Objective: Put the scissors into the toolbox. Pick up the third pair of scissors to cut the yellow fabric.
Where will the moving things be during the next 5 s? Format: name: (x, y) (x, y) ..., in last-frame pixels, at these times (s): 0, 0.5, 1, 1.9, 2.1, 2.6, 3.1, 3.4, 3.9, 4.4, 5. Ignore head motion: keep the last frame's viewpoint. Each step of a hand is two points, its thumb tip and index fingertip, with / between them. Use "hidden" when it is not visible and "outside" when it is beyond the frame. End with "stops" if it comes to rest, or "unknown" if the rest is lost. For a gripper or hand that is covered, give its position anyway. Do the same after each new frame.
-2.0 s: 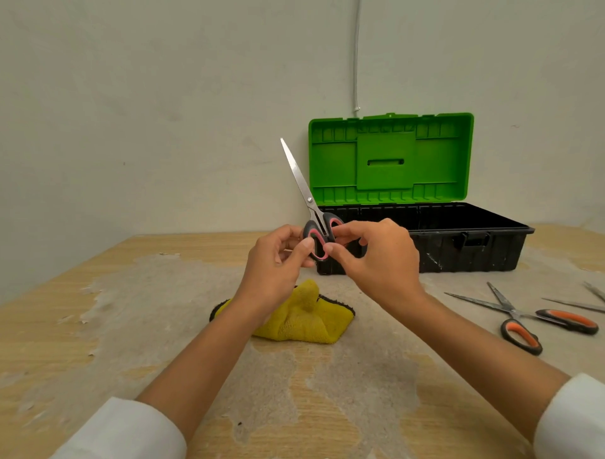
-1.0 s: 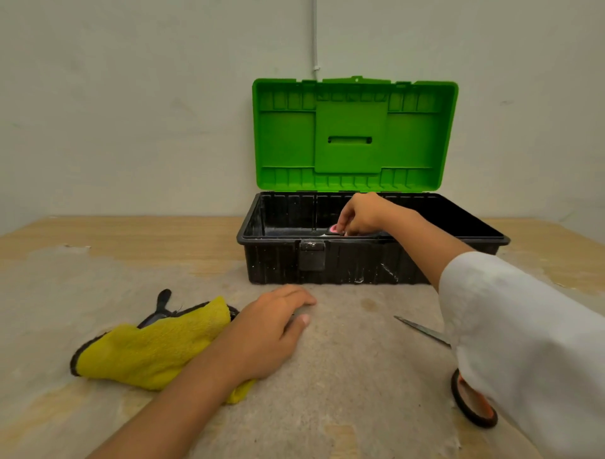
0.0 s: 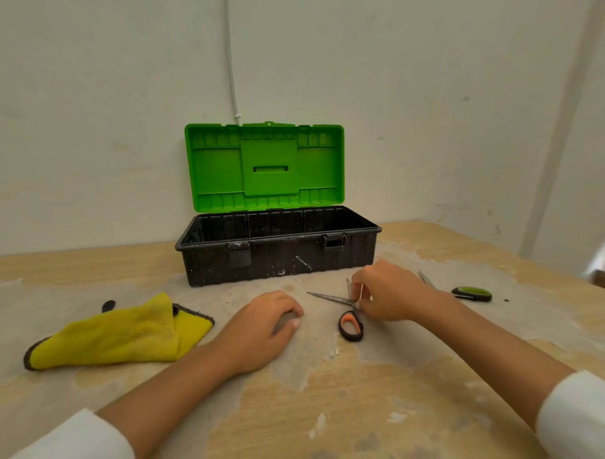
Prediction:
orange and gray handled scissors: (354, 306) (305, 270) (199, 232) (187, 259) (194, 270) (157, 283) (146, 277) (132, 282) (132, 283) (140, 277) (177, 278)
yellow cloth with dark edging: (121, 336) (121, 336) (121, 336) (135, 335) (128, 338) (118, 312) (111, 319) (96, 321) (94, 324) (99, 326) (92, 313)
left hand: (302, 315)/(308, 309) (300, 305)/(298, 306) (183, 264)/(190, 263) (158, 310)/(151, 281) (146, 308)/(147, 297) (136, 270)/(131, 259) (142, 284)/(146, 275) (144, 276)/(136, 282) (136, 277)/(140, 285) (131, 278)/(136, 285) (112, 261)/(108, 265)
right hand: (358, 299)/(352, 298) (312, 274)/(309, 266) (226, 228)/(226, 221) (197, 255)/(198, 252) (204, 266)/(207, 262) (172, 279)/(170, 277) (166, 270)/(164, 268) (151, 275)/(150, 274) (157, 277)/(151, 279) (169, 265)/(165, 270) (190, 260)/(199, 272)

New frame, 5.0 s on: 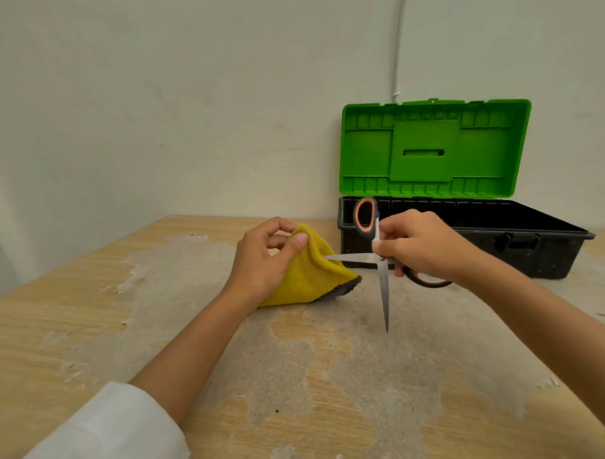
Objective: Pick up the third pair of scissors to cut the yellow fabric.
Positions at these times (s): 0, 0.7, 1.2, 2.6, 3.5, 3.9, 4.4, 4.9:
orange and gray handled scissors: (380, 257) (374, 265) (359, 264) (375, 258) (356, 249) (345, 254) (336, 257) (345, 248)
yellow cloth with dark edging: (298, 276) (308, 304) (306, 291) (306, 292) (291, 281) (305, 295) (300, 299) (298, 297)
left hand: (307, 232)/(304, 234) (333, 271)/(336, 260) (347, 264)/(346, 256) (327, 252)/(326, 249) (298, 229)/(297, 235) (328, 242)/(335, 239) (332, 247)/(330, 254) (324, 254)/(323, 258)
right hand: (372, 241)/(383, 254) (368, 249)/(381, 260) (355, 247)/(363, 261) (373, 242)/(387, 239) (361, 248)/(359, 244) (347, 248)/(347, 246) (339, 245)/(338, 247) (352, 236)/(352, 238)

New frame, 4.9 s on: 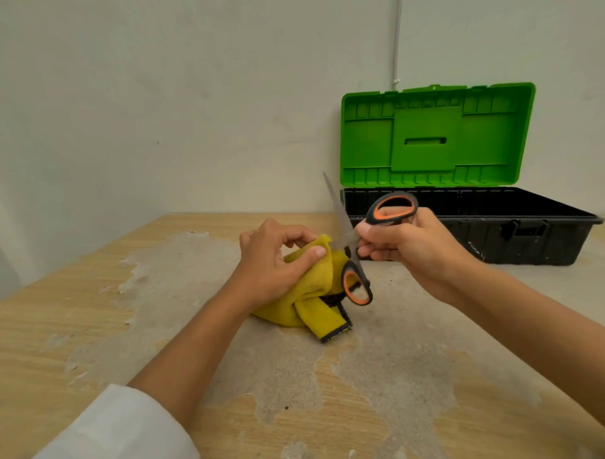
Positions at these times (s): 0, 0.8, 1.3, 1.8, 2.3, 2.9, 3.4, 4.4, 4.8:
orange and gray handled scissors: (351, 239) (385, 242) (360, 258) (351, 262) (392, 247) (381, 207) (347, 199) (481, 189) (469, 204)
yellow cloth with dark edging: (304, 292) (294, 276) (305, 305) (299, 306) (300, 304) (304, 310) stops
left hand: (329, 246)/(329, 250) (295, 217)/(301, 224) (338, 266)/(335, 255) (350, 258)/(343, 254) (329, 252)/(325, 253) (353, 247)/(362, 246) (344, 244)/(345, 243) (464, 254)/(473, 242) (491, 274)/(493, 265)
right hand: (357, 228)/(357, 229) (368, 222)/(381, 237) (347, 235)/(366, 253) (344, 238)/(361, 259) (386, 231)/(395, 237) (397, 207)/(406, 196) (361, 224)/(354, 239) (490, 213)/(493, 213) (493, 203)/(491, 206)

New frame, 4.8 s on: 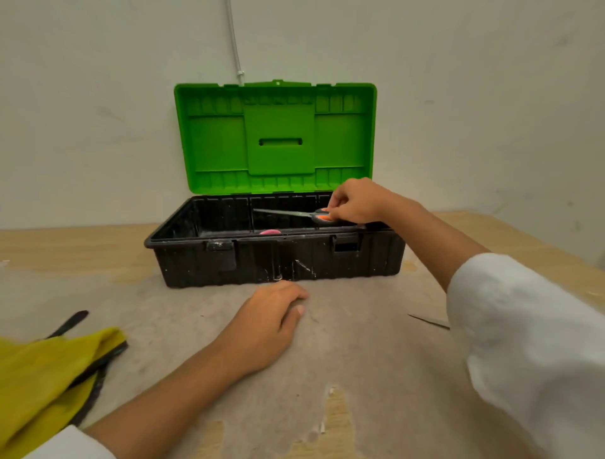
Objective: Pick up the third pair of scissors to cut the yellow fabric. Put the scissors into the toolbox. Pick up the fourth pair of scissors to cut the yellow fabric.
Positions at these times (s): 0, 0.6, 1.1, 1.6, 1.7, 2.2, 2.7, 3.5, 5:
orange and gray handled scissors: (307, 215) (329, 230) hidden hidden hidden hidden hidden hidden hidden
green and gray handled scissors: (433, 323) (433, 323) (433, 323) (481, 369) (464, 364) (292, 251) (88, 266) (60, 299) (33, 319)
yellow cloth with dark edging: (49, 383) (49, 383) (49, 383) (49, 383) (49, 383) (49, 383) (49, 383) (50, 331) (88, 348)
left hand: (304, 299)/(314, 286) (306, 297)/(314, 282) (376, 342)/(380, 330) (390, 347)/(388, 342) (402, 348)/(394, 346) (272, 262)/(274, 257) (109, 289)/(125, 288) (8, 290)/(25, 287) (98, 306)/(70, 280)
right hand: (327, 214)/(330, 216) (333, 227)/(330, 228) (449, 272)/(434, 276) (474, 327)/(465, 316) (450, 321)/(449, 307) (322, 232)/(329, 220) (146, 244)/(155, 239) (145, 260)/(141, 258) (121, 284)/(115, 278)

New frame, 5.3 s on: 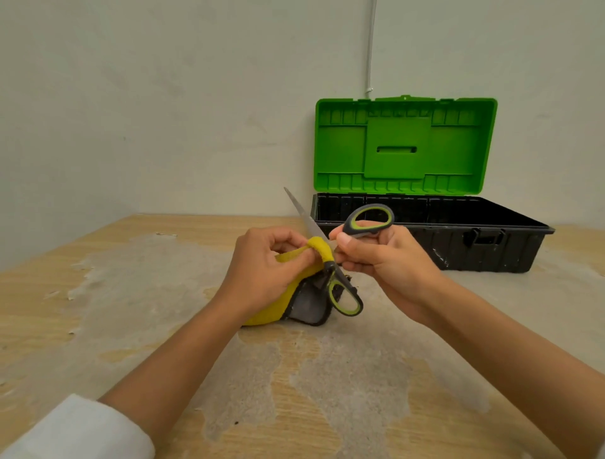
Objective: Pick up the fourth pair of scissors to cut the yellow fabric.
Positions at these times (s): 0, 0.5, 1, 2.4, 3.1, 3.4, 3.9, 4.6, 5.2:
green and gray handled scissors: (332, 248) (333, 251) (344, 241) (345, 257) (352, 263) (374, 254) (366, 261) (353, 240) (337, 246)
left hand: (324, 246)/(316, 252) (321, 250)/(320, 257) (312, 253)/(311, 253) (348, 260)/(335, 259) (344, 257)/(339, 253) (317, 257)/(316, 254) (308, 249)/(315, 238) (304, 238)/(302, 240) (335, 242)/(325, 248)
right hand: (335, 241)/(328, 237) (337, 241)/(330, 239) (349, 232)/(343, 227) (334, 242)/(350, 251) (344, 242)/(351, 247) (367, 233)/(370, 236) (371, 240)/(366, 247) (352, 247)/(350, 238) (339, 239)/(329, 242)

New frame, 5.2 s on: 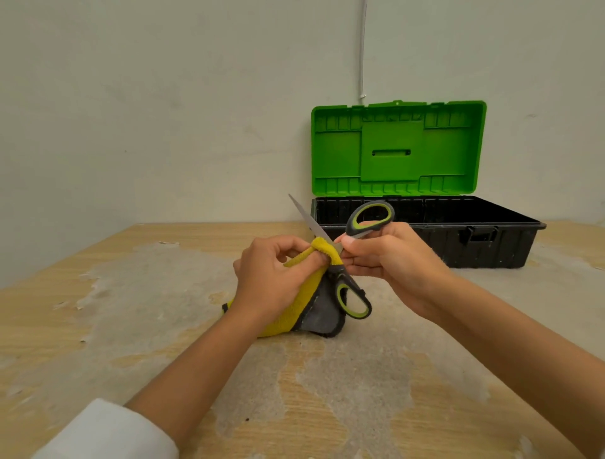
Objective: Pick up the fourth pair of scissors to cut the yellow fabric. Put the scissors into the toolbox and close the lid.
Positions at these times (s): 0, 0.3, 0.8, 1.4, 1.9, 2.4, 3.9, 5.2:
green and gray handled scissors: (337, 248) (334, 249) (376, 261) (349, 258) (355, 263) (377, 236) (336, 205) (443, 233)
yellow cloth with dark edging: (298, 298) (299, 300) (287, 283) (301, 298) (299, 300) (295, 312) stops
left hand: (335, 244)/(326, 250) (334, 248)/(325, 249) (297, 233)/(292, 232) (339, 254)/(330, 254) (340, 255)/(331, 257) (330, 281)/(337, 268) (344, 226)/(344, 230) (340, 203)/(341, 199)
right hand: (339, 241)/(329, 244) (336, 243)/(328, 247) (371, 245)/(375, 255) (339, 241)/(347, 257) (358, 249)/(364, 251) (389, 220)/(403, 207) (351, 238)/(359, 226) (430, 207)/(429, 208)

